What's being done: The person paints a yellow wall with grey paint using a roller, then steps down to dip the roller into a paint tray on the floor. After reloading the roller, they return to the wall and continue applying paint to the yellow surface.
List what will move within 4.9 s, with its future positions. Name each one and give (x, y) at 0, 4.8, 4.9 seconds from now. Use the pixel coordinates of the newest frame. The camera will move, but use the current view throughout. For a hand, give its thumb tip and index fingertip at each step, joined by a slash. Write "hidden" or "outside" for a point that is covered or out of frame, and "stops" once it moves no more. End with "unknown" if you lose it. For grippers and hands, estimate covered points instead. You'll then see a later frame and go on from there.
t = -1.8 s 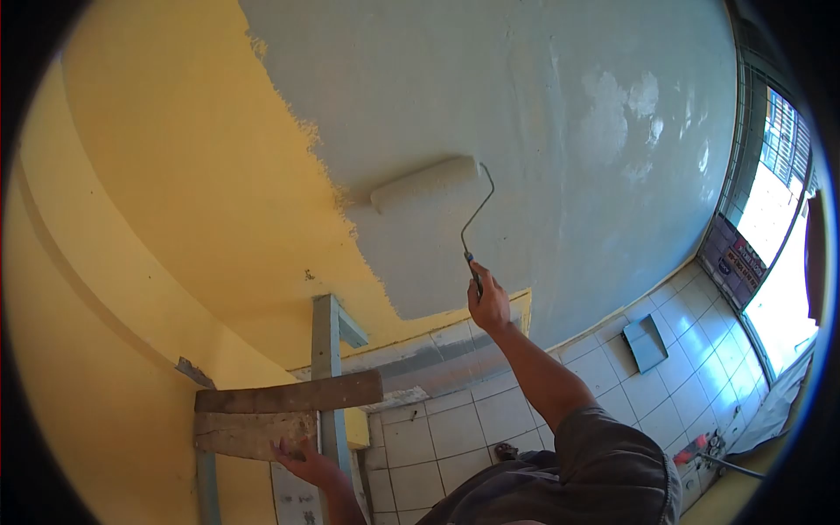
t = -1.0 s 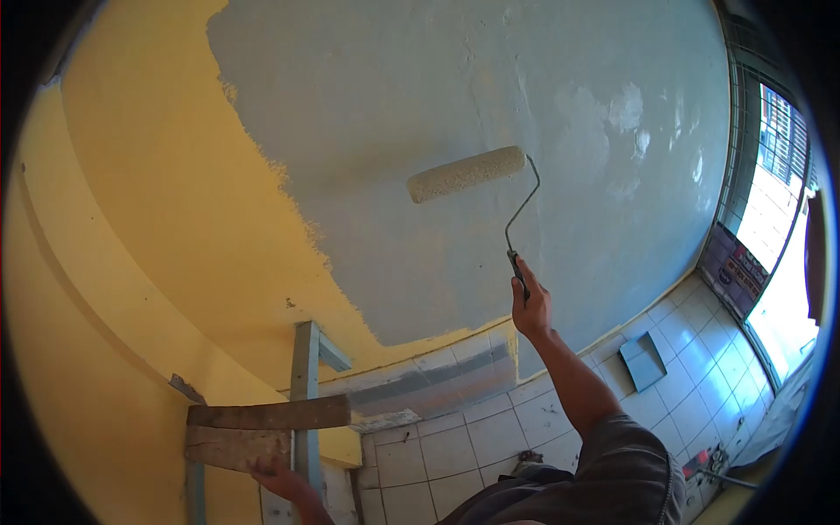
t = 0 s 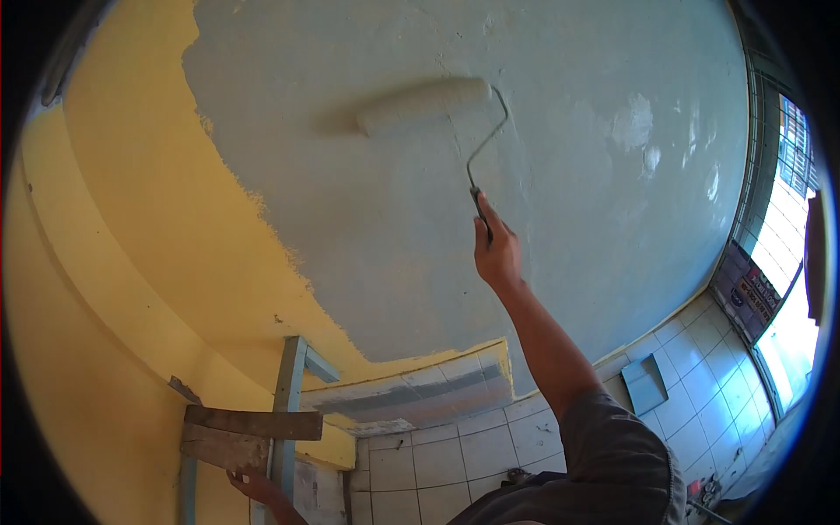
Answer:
paint roller: (425, 105) hidden outside
right hand: (479, 219)/(482, 192) outside outside

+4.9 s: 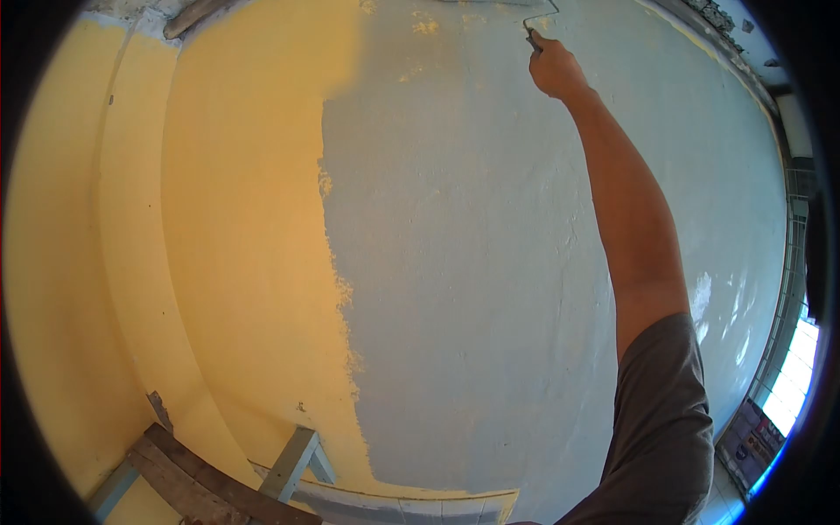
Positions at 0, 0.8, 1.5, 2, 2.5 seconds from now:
paint roller: (499, 1) outside (529, 23) outside (531, 56)
right hand: (540, 57)/(534, 35) (533, 53)/(530, 31) (572, 123)/(571, 96) (550, 54)/(545, 34) (568, 165)/(571, 135)

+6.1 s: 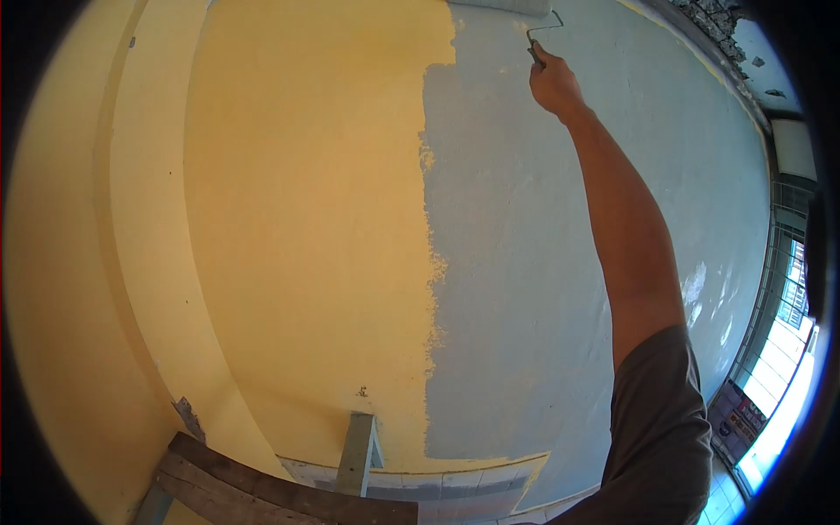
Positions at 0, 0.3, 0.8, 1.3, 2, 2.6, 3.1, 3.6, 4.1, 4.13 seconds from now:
paint roller: (505, 5) (516, 67) (521, 211) (519, 301) (561, 458) (515, 502) (505, 497) (616, 312) (635, 41) (628, 37)
left hand: (254, 523)/outside (253, 521)/(228, 523) (252, 520)/(224, 522) (254, 519)/(227, 521) (258, 521)/(230, 524) (262, 522)/outside (260, 519)/(230, 520) (260, 523)/(229, 522) (230, 524)/outside (227, 524)/outside
right hand: (538, 72)/(537, 52) (546, 156)/(547, 130) (538, 319)/(547, 290) (541, 405)/(552, 382) outside outside outside (640, 450)/(641, 421) (657, 134)/(655, 112) (652, 124)/(650, 103)

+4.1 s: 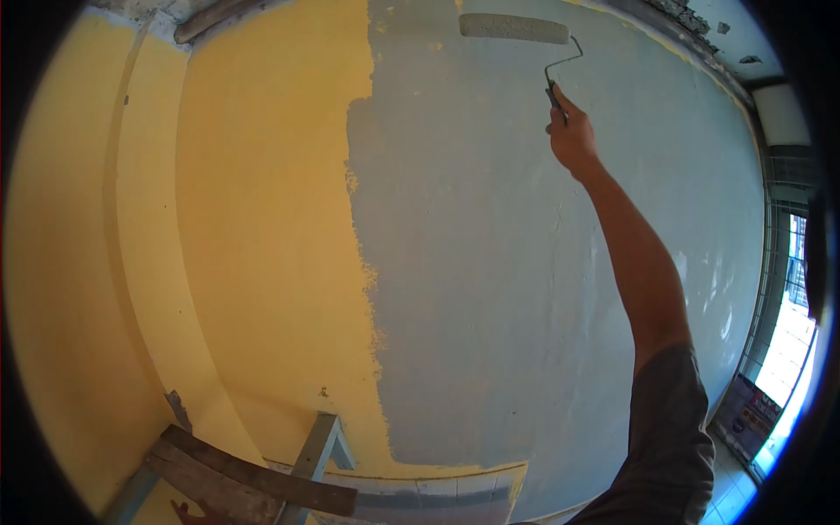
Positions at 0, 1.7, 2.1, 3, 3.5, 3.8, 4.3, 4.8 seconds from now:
paint roller: (513, 29) outside (492, 41) (468, 57) (460, 48) (479, 107) (471, 77) (490, 186)
left hand: (196, 495)/(171, 499) (198, 496)/(171, 497) (206, 497)/(177, 496) (209, 493)/(182, 490) (210, 492)/(185, 489) (214, 493)/(188, 489) stops
right hand: (555, 109)/(555, 89) (514, 30)/(509, 18) (535, 96)/(533, 78) (518, 126)/(515, 103) (508, 116)/(506, 94) (521, 203)/(521, 173) (509, 164)/(510, 135) (520, 296)/(526, 265)

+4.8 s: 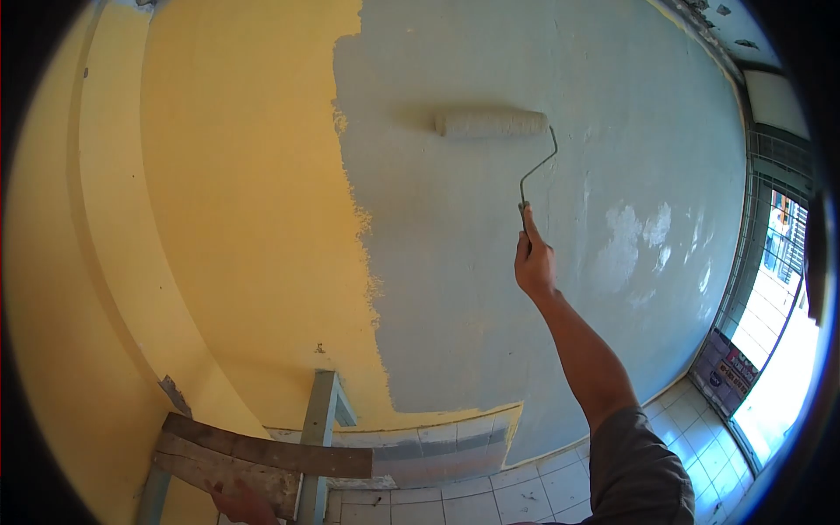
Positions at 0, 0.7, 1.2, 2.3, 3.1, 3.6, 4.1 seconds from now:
paint roller: (492, 125) (451, 26) (451, 31) (402, 33) outside outside outside
right hand: (524, 235)/(529, 205) (494, 111)/(495, 86) (500, 116)/(499, 89) (449, 120)/(449, 97) unknown

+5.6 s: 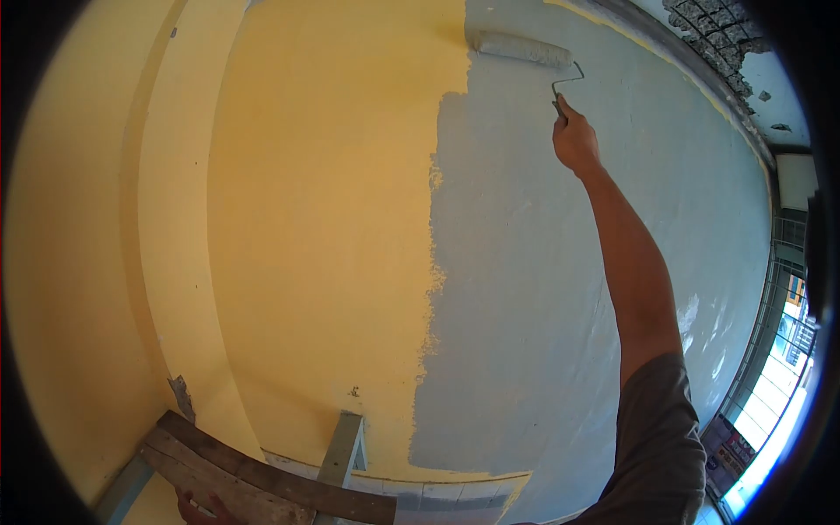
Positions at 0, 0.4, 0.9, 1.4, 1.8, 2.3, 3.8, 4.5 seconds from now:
paint roller: (521, 50) (535, 20) (533, 16) (526, 9) (529, 40) (536, 114) (495, 65) (455, 254)
left hand: (213, 487)/(178, 482) (194, 493)/(162, 494) (198, 491)/(164, 495) (199, 495)/(165, 499) (214, 502)/(180, 491) (223, 505)/(188, 491) (220, 495)/(183, 483) (416, 491)/(381, 459)
right hand: (562, 118)/(560, 98) (557, 67)/(559, 52) (561, 66)/(559, 47) (553, 53)/(551, 36) (555, 110)/(555, 86) (554, 213)/(556, 191) (481, 112)/(481, 93) (458, 367)/(463, 343)

